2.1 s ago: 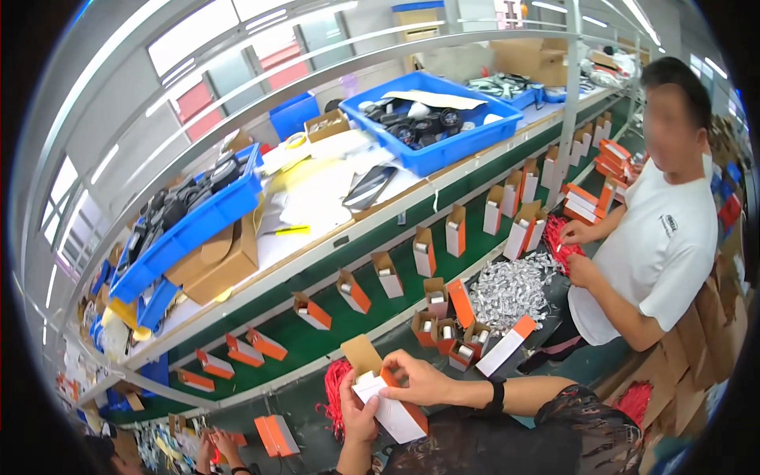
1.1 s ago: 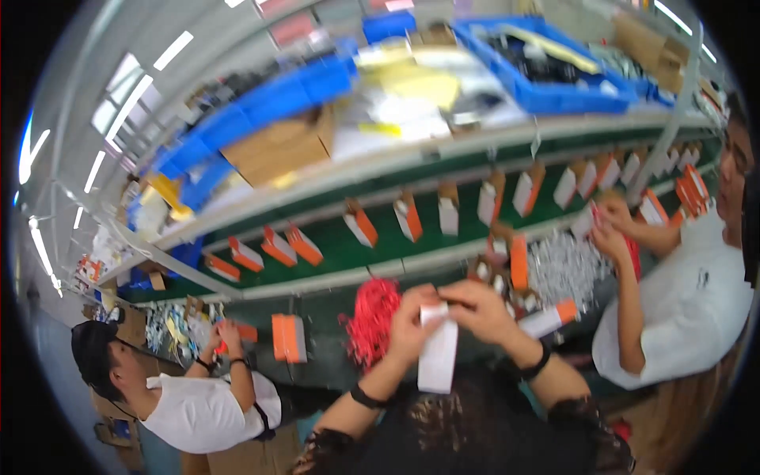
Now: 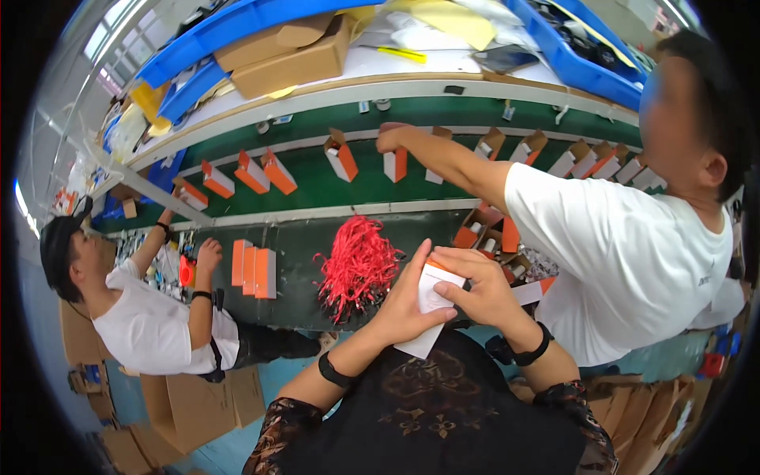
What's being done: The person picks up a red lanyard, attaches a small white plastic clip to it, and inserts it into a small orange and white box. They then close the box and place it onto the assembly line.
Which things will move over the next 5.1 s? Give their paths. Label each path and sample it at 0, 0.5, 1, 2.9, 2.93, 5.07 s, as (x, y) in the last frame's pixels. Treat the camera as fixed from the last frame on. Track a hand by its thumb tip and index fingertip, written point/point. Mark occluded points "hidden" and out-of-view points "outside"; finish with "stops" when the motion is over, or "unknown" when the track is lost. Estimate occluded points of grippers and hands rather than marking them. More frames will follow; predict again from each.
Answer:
small orange and white box: (431, 306) (368, 274) (276, 265) stops
red lanyard: hidden hidden hidden (412, 283) (437, 284) (480, 289)
left hand: (452, 315)/(424, 241) (374, 295)/(361, 272) (290, 280)/(268, 271) (344, 268)/(356, 255) (354, 262)/(365, 249) (460, 255)/(456, 271)
right hand: (446, 283)/(437, 259) (439, 261)/(446, 229) (473, 329)/(478, 315) (474, 301)/(465, 313) (475, 308)/(470, 318) (501, 292)/(500, 310)

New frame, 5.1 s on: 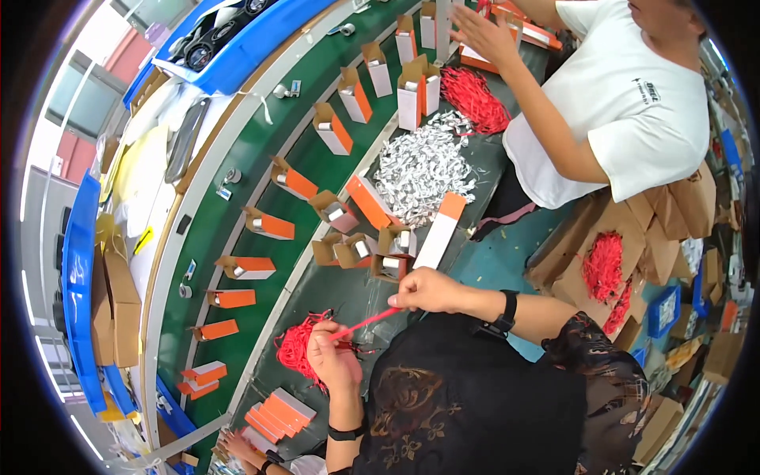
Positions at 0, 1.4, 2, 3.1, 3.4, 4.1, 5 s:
red lanyard: (366, 322) (351, 326) (335, 326) (334, 352) (333, 361) (300, 347) (372, 318)
small white plastic clip: hidden hidden (327, 336) (331, 345) (323, 367) (305, 351) (370, 324)
left hand: (316, 330)/(332, 336) (352, 332)/(337, 315) (337, 332)/(319, 313) (333, 350)/(339, 345) (331, 362)/(336, 360) (329, 349)/(323, 346) (275, 268)/(246, 276)
right hand: (389, 298)/(407, 306) (414, 201)/(407, 194) (336, 339)/(327, 335) (338, 347)/(333, 341) (320, 352)/(321, 354) (308, 344)/(298, 341) (375, 320)/(372, 319)

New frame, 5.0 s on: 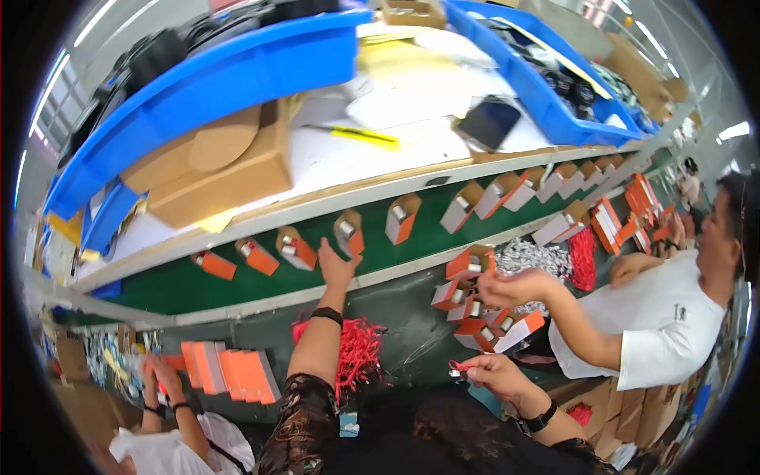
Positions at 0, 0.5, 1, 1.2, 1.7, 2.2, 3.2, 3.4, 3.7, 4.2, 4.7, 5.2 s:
small orange and white box: (349, 235) (347, 273) (405, 357) (424, 362) (420, 368) (449, 392) (450, 386) (447, 383) (439, 372) (424, 382) (424, 383) (381, 357)
red lanyard: (461, 369) (449, 354) hidden hidden hidden hidden hidden hidden hidden hidden hidden hidden
small white plastic clip: (455, 373) (437, 359) hidden hidden hidden hidden hidden hidden hidden hidden hidden hidden
left hand: (357, 258)/(324, 240) (368, 277)/(340, 262) (410, 356)/(396, 351) (420, 373)/(407, 362) (438, 382)/(393, 361) (455, 386)/(434, 362) (459, 390)/(439, 367) (453, 389)/(431, 365) (447, 387)/(416, 363) (438, 394)/(408, 369) (425, 402)/(413, 371) (381, 384)/(353, 365)
right hand: (466, 372)/(457, 370) (453, 367)/(448, 356) (427, 373)/(428, 365) (435, 372)/(437, 366) (450, 400)/(463, 378) (450, 390)/(462, 380) (458, 385)/(455, 368) (446, 397)/(445, 372) (443, 383)/(438, 361) (436, 372)/(431, 361) (443, 359)/(437, 348) (439, 350)/(438, 332)

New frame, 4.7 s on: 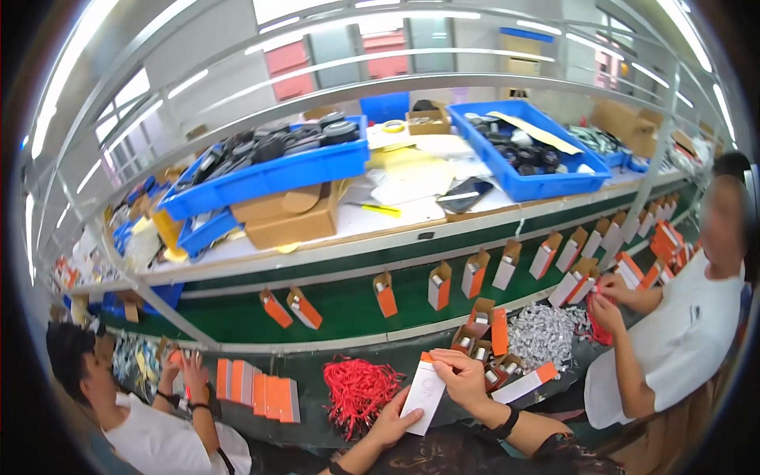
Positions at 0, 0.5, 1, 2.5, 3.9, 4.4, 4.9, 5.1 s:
small orange and white box: (425, 393) (395, 384) (295, 403) (306, 406) stops
red lanyard: hidden hidden hidden (324, 364) (450, 348) (488, 353) (473, 389) (459, 397)
left hand: (424, 412)/(420, 389) (392, 403)/(372, 388) (304, 415)/(286, 407) (295, 361)/(303, 355) (436, 353)/(443, 352) (479, 372)/(484, 361) (442, 389)/(445, 392) (429, 382)/(430, 394)
right hand: (437, 364)/(434, 355) (443, 371)/(443, 355) (474, 416)/(476, 406) (461, 415)/(460, 407) (456, 353)/(456, 366) (478, 348)/(495, 359) (505, 376)/(513, 388) (481, 397)/(488, 407)

